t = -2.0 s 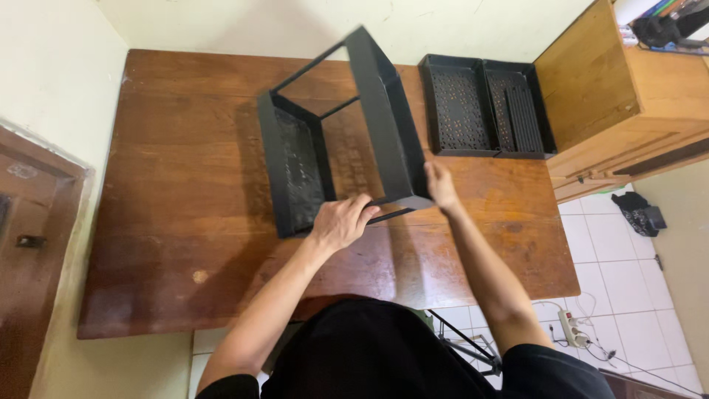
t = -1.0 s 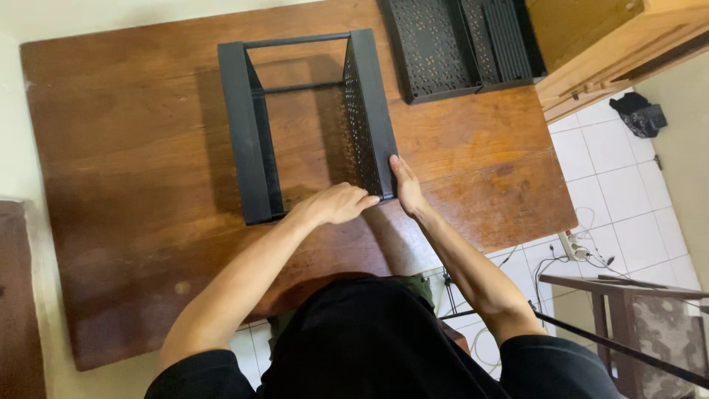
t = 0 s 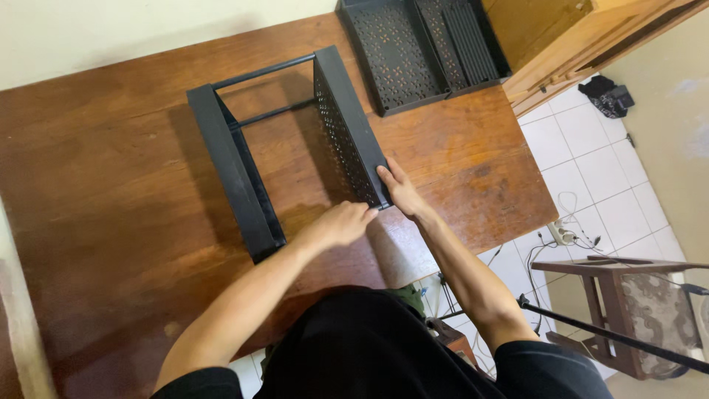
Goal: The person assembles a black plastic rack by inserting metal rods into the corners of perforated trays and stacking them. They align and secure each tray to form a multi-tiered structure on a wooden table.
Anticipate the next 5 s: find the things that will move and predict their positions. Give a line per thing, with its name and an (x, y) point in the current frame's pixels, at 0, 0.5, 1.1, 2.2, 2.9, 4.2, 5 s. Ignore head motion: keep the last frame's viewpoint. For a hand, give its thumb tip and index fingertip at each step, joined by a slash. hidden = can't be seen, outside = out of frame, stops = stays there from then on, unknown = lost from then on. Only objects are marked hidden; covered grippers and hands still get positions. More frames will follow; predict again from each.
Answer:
black two-tier plastic rack: (291, 152) (292, 151) (296, 151) (299, 148) (305, 139) (304, 142) (300, 143)
left hand: (376, 209)/(363, 219) (362, 226)/(355, 210) (298, 248)/(297, 221) (392, 202)/(381, 211) (413, 175)/(402, 181) (406, 192)/(391, 191) (408, 179)/(396, 197)
right hand: (380, 168)/(375, 158) (380, 166)/(373, 158) (386, 164)/(380, 154) (391, 165)/(388, 160) (413, 139)/(405, 150) (413, 143)/(400, 153) (408, 151)/(395, 161)

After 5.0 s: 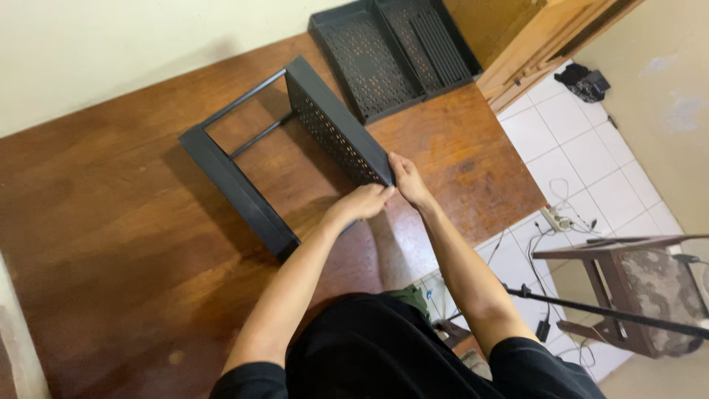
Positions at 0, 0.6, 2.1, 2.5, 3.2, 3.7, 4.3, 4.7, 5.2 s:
black two-tier plastic rack: (288, 157) (287, 156) (311, 130) (307, 124) (311, 117) (311, 119) (306, 123) (308, 122) (301, 115)
left hand: (394, 183)/(385, 201) (234, 146)/(180, 132) (389, 160)/(383, 136) (408, 137)/(390, 140) (409, 147)/(396, 139) (409, 148)/(391, 141) (402, 147)/(383, 147) (337, 184)/(331, 155) (277, 217)/(279, 182)
right hand: (392, 157)/(381, 167) (355, 123)/(360, 127) (428, 90)/(411, 94) (422, 94)/(413, 106) (423, 94)/(413, 105) (421, 95)/(412, 106) (429, 107)/(415, 119) (421, 102)/(410, 107) (397, 88)/(380, 98)

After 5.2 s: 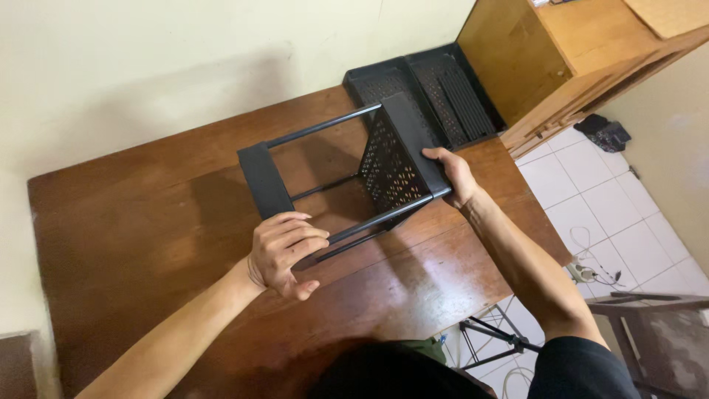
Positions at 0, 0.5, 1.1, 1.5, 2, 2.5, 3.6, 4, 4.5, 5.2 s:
black two-tier plastic rack: (341, 177) (351, 171) (354, 172) (357, 173) (352, 173) (351, 172) (350, 171) (353, 170) (352, 170) (329, 171)
left hand: (320, 278)/(321, 243) (359, 242)/(356, 208) (443, 184)/(427, 191) (448, 182)/(433, 189) (442, 183)/(426, 187) (445, 183)/(426, 186) (441, 175)/(425, 186) (447, 181)/(426, 183) (317, 168)/(277, 149) (294, 223)/(237, 185)
right hand: (428, 149)/(412, 157) (460, 137)/(451, 141) (466, 157)/(459, 174) (470, 155)/(461, 172) (466, 158)/(456, 171) (465, 156)/(454, 167) (463, 154)/(454, 164) (465, 154)/(452, 165) (458, 142)/(439, 144) (425, 155)/(411, 146)

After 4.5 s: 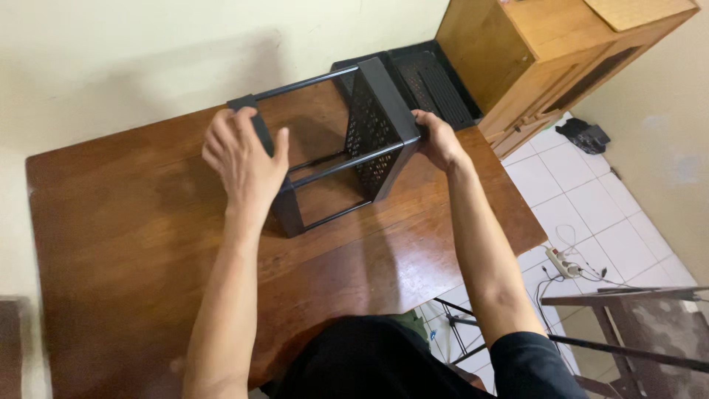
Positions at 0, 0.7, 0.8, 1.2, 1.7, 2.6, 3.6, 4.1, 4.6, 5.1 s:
black two-tier plastic rack: (323, 144) (298, 138) (296, 148) (298, 165) (298, 164) (294, 168) (298, 164) (295, 169) (291, 166) (293, 161)
left hand: (285, 132)/(247, 113) (263, 182)/(210, 145) (262, 192)/(204, 157) (282, 245)/(245, 223) (327, 232)/(321, 211) (374, 210)/(370, 224) (377, 199)/(369, 215) (378, 203)/(368, 210) stops
right hand: (419, 116)/(403, 119) (388, 127)/(377, 122) (380, 145)/(373, 136) (378, 209)/(382, 208) (402, 173)/(385, 179) (379, 177)/(370, 180) (389, 176)/(378, 184) (387, 176)/(377, 187) stops

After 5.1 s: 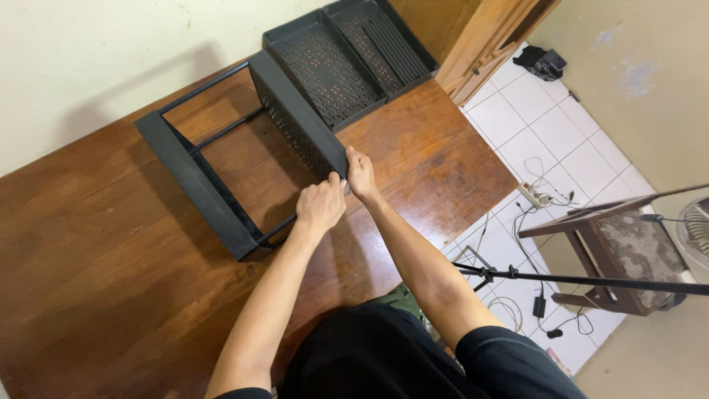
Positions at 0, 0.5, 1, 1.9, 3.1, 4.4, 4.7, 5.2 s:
left hand: (343, 185)/(333, 189) (345, 186)/(333, 190) (345, 183)/(333, 188) (346, 184)/(335, 191) (300, 192)/(292, 190) (334, 199)/(323, 197) (343, 182)/(335, 193) (344, 175)/(337, 187)
right hand: (351, 147)/(345, 166) (352, 149)/(346, 166) (350, 147)/(341, 164) (348, 152)/(335, 161) (349, 151)/(337, 160) (336, 152)/(333, 162) (338, 146)/(335, 159) (345, 139)/(340, 153)

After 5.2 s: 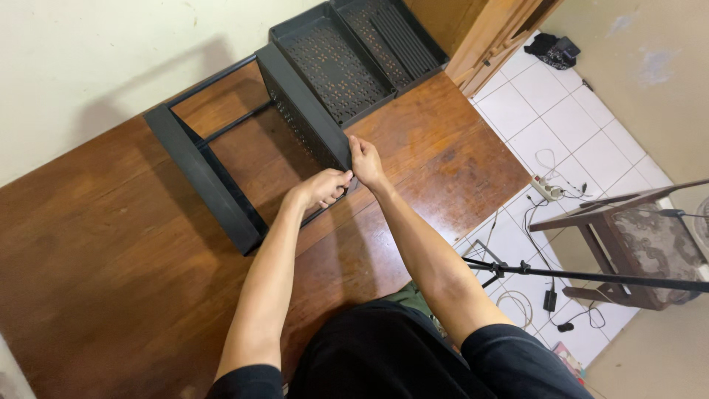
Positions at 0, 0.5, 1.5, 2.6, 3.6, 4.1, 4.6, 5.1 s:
black two-tier plastic rack: (250, 146) (250, 146) (248, 149) (249, 147) (250, 146) (252, 147) (280, 149) (296, 148)
left hand: (351, 174)/(342, 186) (352, 177)/(339, 181) (348, 174)/(340, 184) (349, 176)/(337, 185) (237, 210)/(208, 196) (251, 243)/(205, 223) (256, 245)/(248, 247) (263, 221)/(262, 211)
right hand: (351, 137)/(346, 151) (351, 137)/(344, 150) (349, 140)/(342, 146) (350, 139)/(342, 142) (343, 140)/(340, 139) (353, 176)/(349, 170) (358, 194)/(360, 188) (418, 104)/(395, 103)

